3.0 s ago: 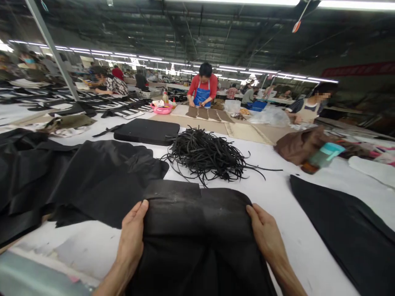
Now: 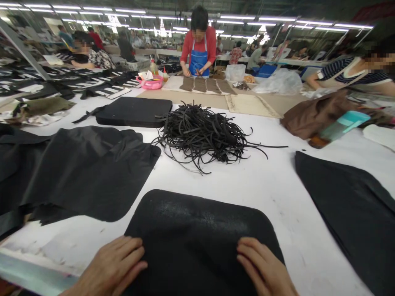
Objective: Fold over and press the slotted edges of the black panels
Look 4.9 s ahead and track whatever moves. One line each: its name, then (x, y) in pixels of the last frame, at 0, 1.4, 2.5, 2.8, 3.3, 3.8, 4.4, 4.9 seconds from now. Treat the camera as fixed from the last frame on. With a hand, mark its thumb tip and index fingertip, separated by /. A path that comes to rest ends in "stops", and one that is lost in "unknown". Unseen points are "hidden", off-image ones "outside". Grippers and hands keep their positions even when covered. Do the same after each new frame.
black slotted panel: (197, 251) (196, 250) (185, 244) (189, 243) (192, 249) (197, 254) (194, 257) (194, 250)
left hand: (142, 263)/(148, 255) (198, 185)/(193, 191) (193, 178)/(189, 187) (193, 179)/(193, 185) (194, 182)/(191, 188) (189, 179)/(181, 187) (148, 203)/(147, 204) (153, 197)/(154, 196)

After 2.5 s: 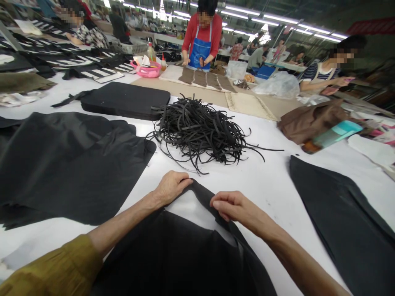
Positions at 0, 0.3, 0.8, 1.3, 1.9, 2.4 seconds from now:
black slotted panel: (182, 255) (185, 252) (188, 258) (192, 261) (189, 265) (190, 259)
left hand: (192, 180)/(187, 189) (192, 181)/(190, 187) (193, 184)/(188, 191) (187, 181)/(177, 188) (140, 205)/(138, 206) (146, 201)/(147, 197)
right hand: (216, 201)/(214, 209) (302, 209)/(272, 219) (236, 219)/(232, 219) (243, 209)/(241, 213) (254, 223)/(254, 227) (255, 221)/(250, 217)

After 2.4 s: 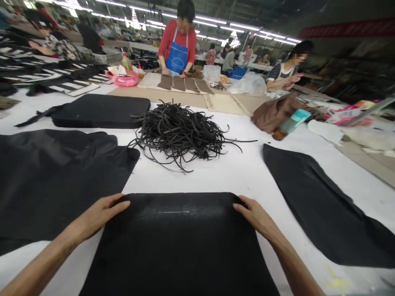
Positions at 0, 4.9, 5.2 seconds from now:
black slotted panel: (180, 249) (173, 243) (176, 243)
left hand: (133, 204)/(135, 202) (135, 200)/(138, 192) (118, 223)/(135, 210)
right hand: (236, 205)/(233, 202) (228, 200)/(223, 195) (222, 202)/(217, 194)

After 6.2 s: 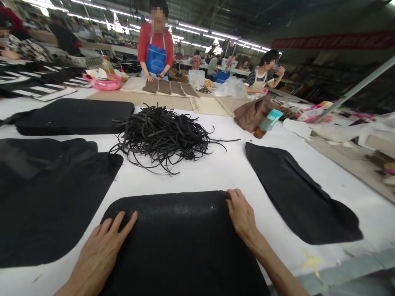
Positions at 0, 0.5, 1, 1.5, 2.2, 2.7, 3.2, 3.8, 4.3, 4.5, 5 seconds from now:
black slotted panel: (180, 249) (176, 246) (173, 223) (174, 253) stops
thin black strip: hidden hidden hidden (154, 167) (180, 194) (178, 219) (178, 217) stops
left hand: (105, 237)/(135, 215) (96, 239)/(133, 214) (107, 213)/(120, 207) (152, 175)/(154, 178) (145, 193)/(150, 199) (143, 222)/(138, 233) (143, 218)/(139, 228) (134, 219)/(135, 227) stops
right hand: (228, 201)/(223, 196) (216, 205)/(218, 209) (213, 191)/(211, 193) (164, 175)/(162, 179) (211, 200)/(207, 204) (215, 213)/(218, 223) (214, 210)/(215, 218) (210, 211)/(213, 219) stops

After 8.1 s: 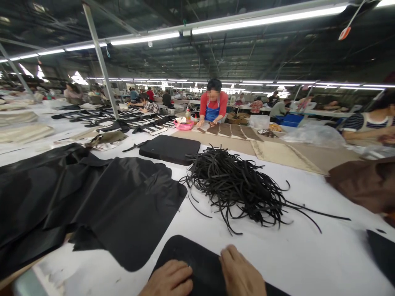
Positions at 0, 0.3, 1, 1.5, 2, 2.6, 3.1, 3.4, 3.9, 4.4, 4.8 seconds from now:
thin black strip: (194, 206) (194, 207) (241, 276) (244, 295) (243, 294) outside (238, 290) (233, 287) (234, 288) (239, 292) (239, 292)
left hand: (186, 293)/(192, 286) (191, 245)/(203, 241) (198, 244)/(198, 252) (195, 260)/(191, 263) (190, 259)/(191, 265) (189, 259)/(190, 264) (193, 260)/(189, 265) (195, 260)/(190, 264) (193, 260)/(189, 265) (188, 259)/(187, 263) (189, 258)/(190, 256)
right hand: (235, 263)/(224, 261) (210, 222)/(203, 222) outside outside outside outside outside outside outside outside outside

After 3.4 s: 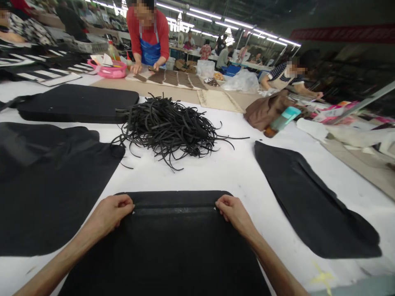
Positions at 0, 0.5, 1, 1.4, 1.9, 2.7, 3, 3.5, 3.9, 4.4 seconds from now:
black slotted panel: (172, 250) (172, 250) (172, 250) (172, 250) (172, 250) (172, 250) (172, 250) (172, 250) (172, 250) (171, 258)
left hand: (136, 205)/(132, 210) (134, 206)/(132, 211) (129, 208)/(129, 211) (130, 207)/(132, 205) (126, 208)/(131, 208) (158, 240)/(175, 206) (142, 235)/(150, 221) (104, 218)/(122, 207) (183, 263)/(190, 242) (183, 256)/(190, 232)
right hand: (218, 203)/(218, 208) (217, 204)/(218, 208) (217, 203)/(222, 206) (216, 204)/(215, 206) (223, 213)/(211, 206) (192, 219)/(179, 207) (212, 216)/(198, 207) (224, 214)/(215, 211) (186, 196)/(184, 191) (193, 197)/(193, 201)

